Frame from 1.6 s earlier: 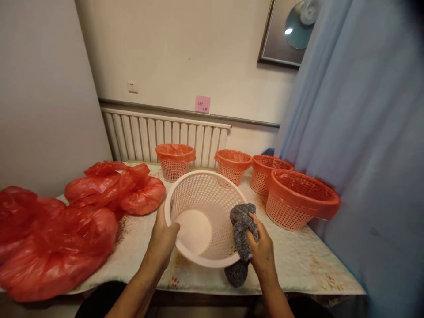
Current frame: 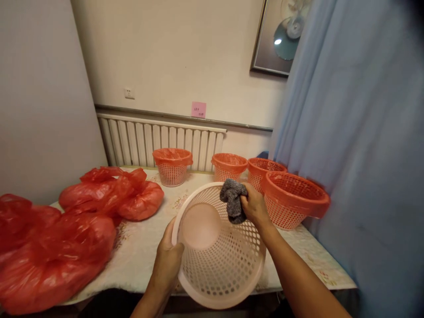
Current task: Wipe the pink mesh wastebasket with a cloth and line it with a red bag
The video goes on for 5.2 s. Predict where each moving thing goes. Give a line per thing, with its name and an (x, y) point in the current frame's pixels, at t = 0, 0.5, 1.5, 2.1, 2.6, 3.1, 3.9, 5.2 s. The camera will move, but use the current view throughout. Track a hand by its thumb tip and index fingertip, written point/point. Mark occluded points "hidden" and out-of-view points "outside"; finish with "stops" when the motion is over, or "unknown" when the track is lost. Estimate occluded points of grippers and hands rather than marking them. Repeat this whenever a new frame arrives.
pink mesh wastebasket: (218, 245) (221, 249) (222, 248) (218, 244) (221, 249) (219, 248) (218, 247) (227, 255)
gray cloth: (233, 200) (255, 249) (218, 210) (226, 248) (199, 234) (238, 238) (222, 257) (213, 229)
left hand: (183, 246)/(180, 212) (187, 248)/(186, 217) (190, 255)/(187, 225) (187, 251)/(183, 222) (188, 251)/(185, 224) (188, 257)/(183, 227) (184, 256)/(180, 227) (191, 260)/(187, 229)
right hand: (244, 195)/(237, 188) (269, 251)/(266, 243) (221, 206)/(220, 200) (231, 250)/(228, 252) (207, 212)/(204, 208) (253, 223)/(251, 223) (234, 261)/(233, 267) (211, 215)/(214, 211)

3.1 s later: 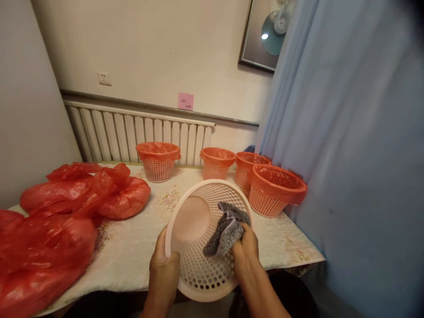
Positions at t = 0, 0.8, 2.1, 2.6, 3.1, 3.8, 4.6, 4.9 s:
pink mesh wastebasket: (208, 240) (207, 240) (216, 247) (211, 241) (211, 244) (207, 242) (206, 241) (203, 241)
gray cloth: (227, 230) (211, 249) (202, 223) (188, 224) (193, 211) (189, 231) (187, 226) (186, 215)
left hand: (177, 252)/(172, 223) (173, 252)/(168, 223) (180, 255)/(175, 224) (177, 255)/(172, 224) (175, 257)/(170, 226) (175, 254)/(169, 225) (172, 254)/(167, 227) (169, 253)/(164, 228)
right hand: (241, 215)/(238, 215) (223, 251)/(222, 257) (200, 209)/(203, 206) (186, 233)/(185, 231) (188, 220)/(183, 210) (189, 233)/(188, 231) (185, 229)/(183, 224) (190, 210)/(191, 205)

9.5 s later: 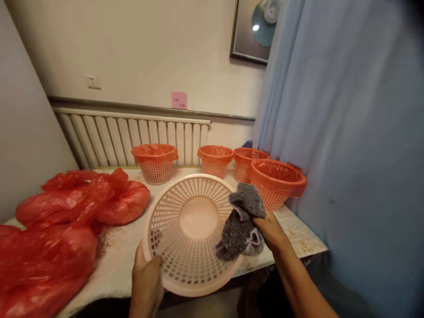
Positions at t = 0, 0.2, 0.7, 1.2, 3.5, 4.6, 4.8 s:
pink mesh wastebasket: (195, 234) (183, 230) (205, 223) (204, 222) (206, 210) (207, 218) (204, 220)
gray cloth: (242, 224) (255, 250) (242, 213) (219, 205) (207, 219) (205, 223) (218, 212)
left hand: (165, 258)/(155, 232) (155, 260)/(148, 234) (181, 252)/(184, 236) (167, 231)/(173, 226) (198, 230)/(200, 234) (189, 222)/(198, 226) (193, 227)/(199, 231)
right hand: (249, 218)/(244, 208) (262, 237)/(263, 230) (248, 211)/(246, 203) (223, 211)/(218, 200) (202, 231)/(204, 213) (204, 236)/(203, 217) (219, 217)/(222, 201)

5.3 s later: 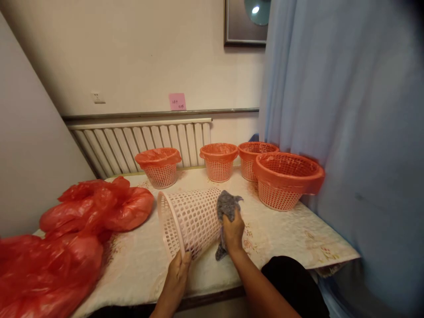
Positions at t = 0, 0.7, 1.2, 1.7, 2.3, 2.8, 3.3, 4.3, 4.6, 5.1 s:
pink mesh wastebasket: (192, 222) (197, 230) (199, 228) (195, 230) (194, 226) (199, 221) (201, 227) (199, 225) (205, 225) (201, 226)
gray cloth: (226, 214) (232, 207) (195, 231) (221, 217) (229, 216) (197, 236) (235, 213) (225, 213) (197, 239) (235, 210)
left hand: (191, 251)/(198, 248) (181, 243)/(191, 246) (178, 238)/(186, 243) (176, 233)/(190, 238) (183, 241)/(189, 239) (188, 247)/(194, 250) (184, 238)/(192, 240) (189, 254)/(197, 252) (190, 250)/(198, 252) (188, 246)/(193, 248)
right hand: (226, 216)/(229, 206) (231, 210)/(235, 198) (200, 244)/(194, 226) (219, 226)/(220, 210) (231, 216)/(233, 204) (201, 248)/(197, 230) (234, 214)/(234, 205) (225, 220)/(227, 207) (198, 250)/(193, 232) (236, 214)/(237, 204)

